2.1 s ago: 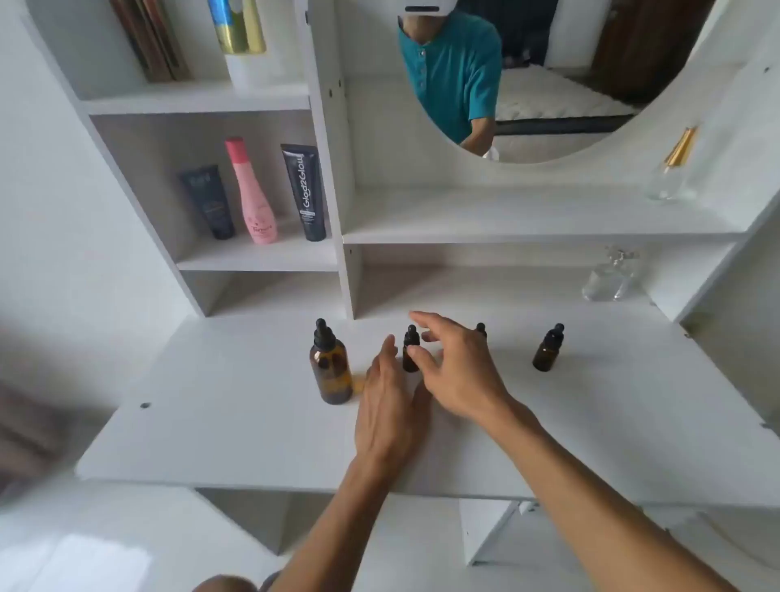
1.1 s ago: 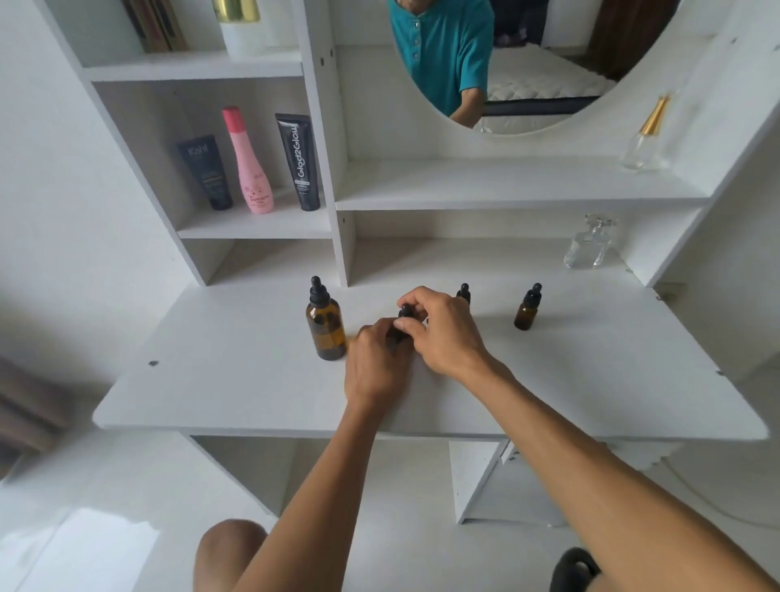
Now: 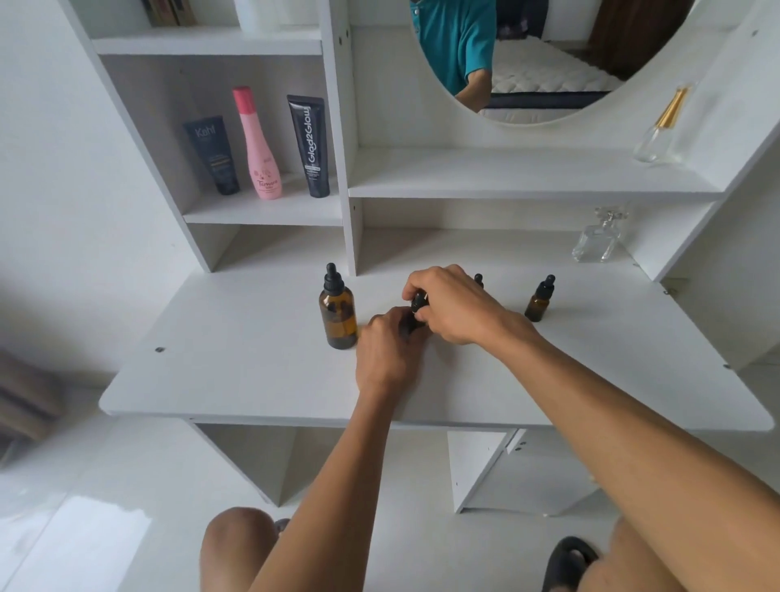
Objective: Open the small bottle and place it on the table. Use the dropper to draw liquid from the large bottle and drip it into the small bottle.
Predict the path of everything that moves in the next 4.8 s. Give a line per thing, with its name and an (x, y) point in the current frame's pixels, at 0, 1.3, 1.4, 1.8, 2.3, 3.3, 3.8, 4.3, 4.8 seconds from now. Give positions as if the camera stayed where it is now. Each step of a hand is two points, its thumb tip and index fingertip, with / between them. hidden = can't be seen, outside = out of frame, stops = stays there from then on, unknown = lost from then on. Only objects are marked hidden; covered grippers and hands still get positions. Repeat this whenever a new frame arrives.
small black dropper cap: (419, 302) (475, 329) stops
left hand: (427, 321)/(417, 323) (426, 322)/(413, 311) (426, 322)/(413, 311) (427, 321)/(412, 310) (434, 327)/(410, 308) (353, 316)/(337, 295) (356, 317)/(339, 296) (361, 313)/(344, 300) (362, 313)/(344, 300)
right hand: (423, 308)/(407, 293) (468, 332)/(474, 320) (466, 332)/(478, 315) (463, 333)/(480, 312) (455, 348)/(484, 314) (321, 289)/(337, 271) (326, 289)/(334, 282) (318, 285)/(327, 264) (333, 285)/(323, 263)

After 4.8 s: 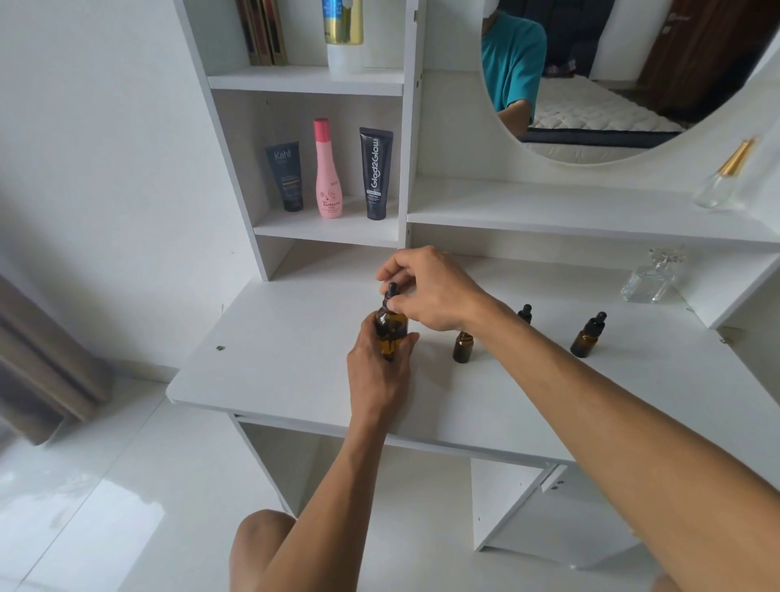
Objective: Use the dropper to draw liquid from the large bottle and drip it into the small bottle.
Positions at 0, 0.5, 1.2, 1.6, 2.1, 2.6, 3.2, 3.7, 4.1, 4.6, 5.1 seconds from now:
large black dropper cap with long glass pipette: (391, 295) (393, 297) (392, 294) (398, 272) (396, 263) (393, 291) (394, 293) (413, 250) (470, 240) (499, 271) (487, 280)
right hand: (390, 303)/(382, 282) (380, 308)/(389, 295) (385, 303)/(384, 281) (390, 285)/(389, 271) (393, 243)/(394, 251) (387, 271)/(393, 283) (390, 273)/(393, 282) (415, 226)/(415, 234) (479, 215)/(475, 222) (508, 247)/(505, 257) (493, 257)/(490, 265)

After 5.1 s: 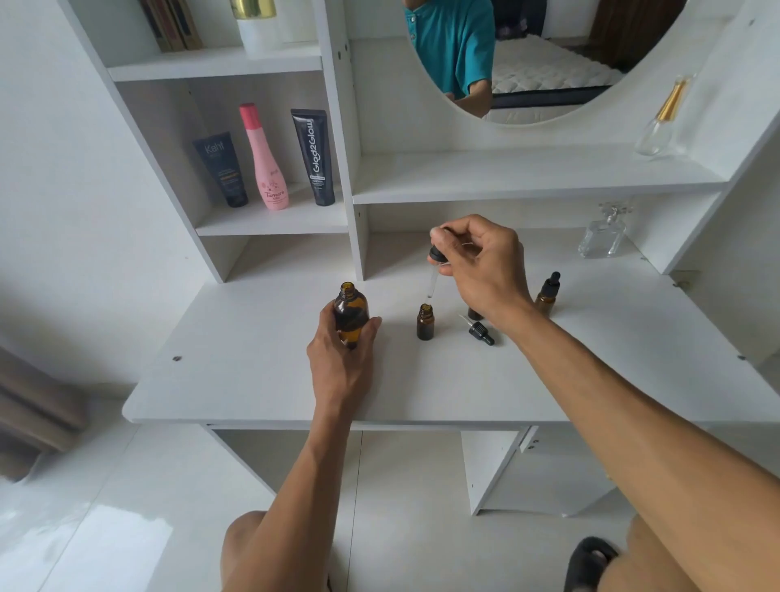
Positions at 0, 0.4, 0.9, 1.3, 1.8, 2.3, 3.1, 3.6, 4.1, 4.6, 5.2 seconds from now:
large black dropper cap with long glass pipette: (439, 254) (433, 259) (431, 261) (433, 257) (433, 253) (384, 218) (342, 238) (344, 267) (347, 284) (344, 271) (348, 237)
right hand: (437, 230)/(437, 238) (429, 237)/(431, 247) (423, 236)/(429, 250) (425, 229)/(432, 245) (426, 226)/(432, 241) (377, 189)/(381, 194) (322, 215)/(336, 224) (329, 246)/(338, 257) (332, 263)/(341, 273) (329, 254)/(337, 259) (334, 213)/(344, 218)

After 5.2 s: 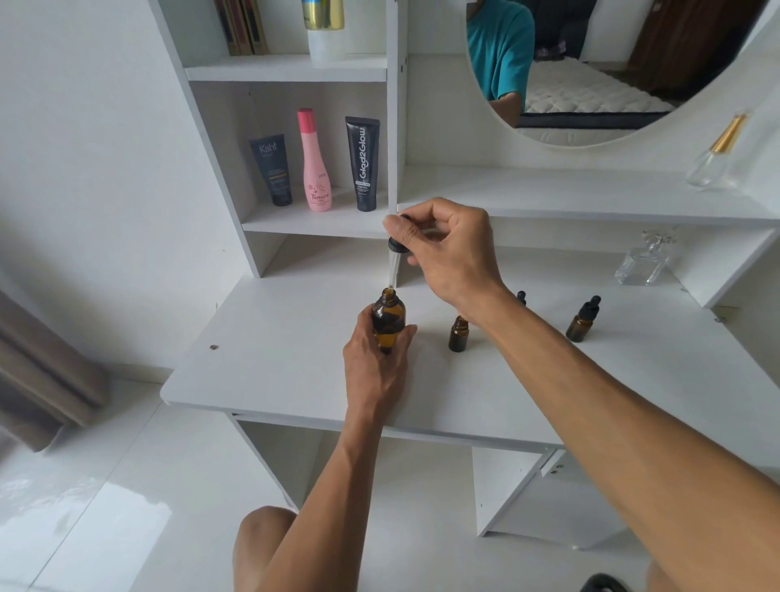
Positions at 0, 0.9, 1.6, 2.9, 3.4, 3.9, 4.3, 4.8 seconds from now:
large black dropper cap with long glass pipette: (399, 244) (493, 251) (479, 267) (474, 269) (474, 267) (477, 262) (441, 230) (399, 225)
right hand: (388, 220)/(397, 226) (485, 224)/(492, 235) (468, 240)/(475, 249) (465, 242)/(472, 258) (463, 238)/(472, 254) (467, 233)/(475, 246) (438, 201)/(436, 207) (393, 196)/(391, 204)

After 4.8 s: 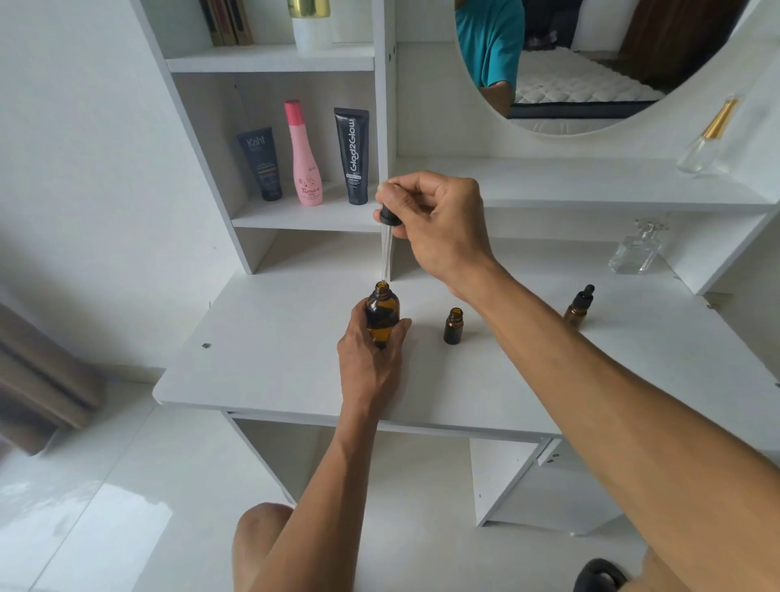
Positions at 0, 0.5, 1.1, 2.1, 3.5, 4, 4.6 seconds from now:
large black dropper cap with long glass pipette: (390, 217) (386, 243) (382, 275) (385, 262) (483, 238) (476, 254) (471, 260)
right hand: (384, 188)/(382, 196) (378, 216)/(378, 227) (373, 252)/(376, 264) (376, 240)/(378, 246) (478, 208)/(480, 219) (472, 227)/(474, 236) (464, 234)/(465, 244)

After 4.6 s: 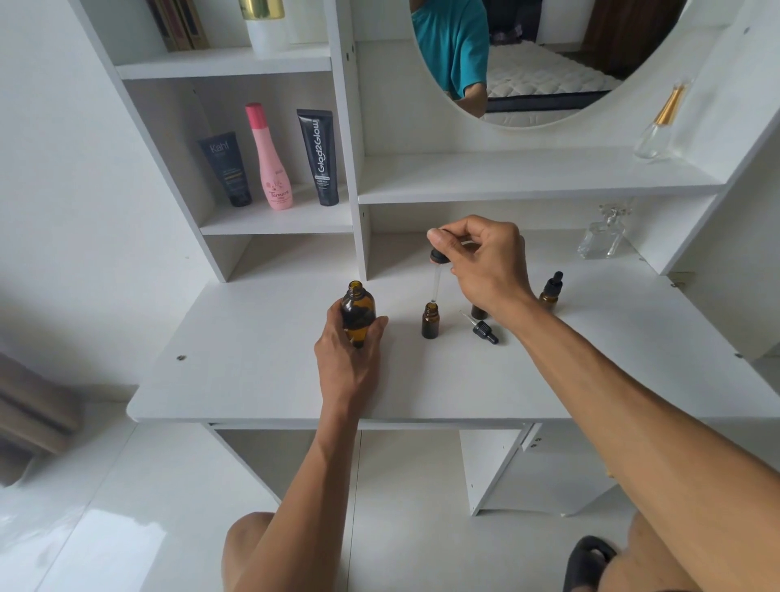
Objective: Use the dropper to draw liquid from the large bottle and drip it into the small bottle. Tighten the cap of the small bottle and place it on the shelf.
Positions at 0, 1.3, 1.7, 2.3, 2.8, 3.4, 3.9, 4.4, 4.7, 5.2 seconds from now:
large black dropper cap with long glass pipette: (440, 254) (438, 253) (437, 253) (439, 247) (367, 212) (354, 276) (355, 288) (355, 278) stops
left hand: (379, 317)/(358, 303) (380, 316)/(357, 300) (379, 316)/(358, 301) (380, 317)/(358, 301) (380, 317)/(358, 300) (380, 316)/(359, 302) (376, 320)/(361, 306) (378, 317)/(357, 301) (381, 318)/(357, 302) (427, 331)/(397, 312)
right hand: (432, 229)/(434, 239) (428, 224)/(435, 239) (428, 222)/(435, 237) (430, 217)/(436, 232) (356, 181)/(364, 191) (339, 258)/(348, 264) (338, 270)/(350, 274) (343, 275)/(362, 262) (396, 261)/(408, 262) (467, 330)/(478, 316)

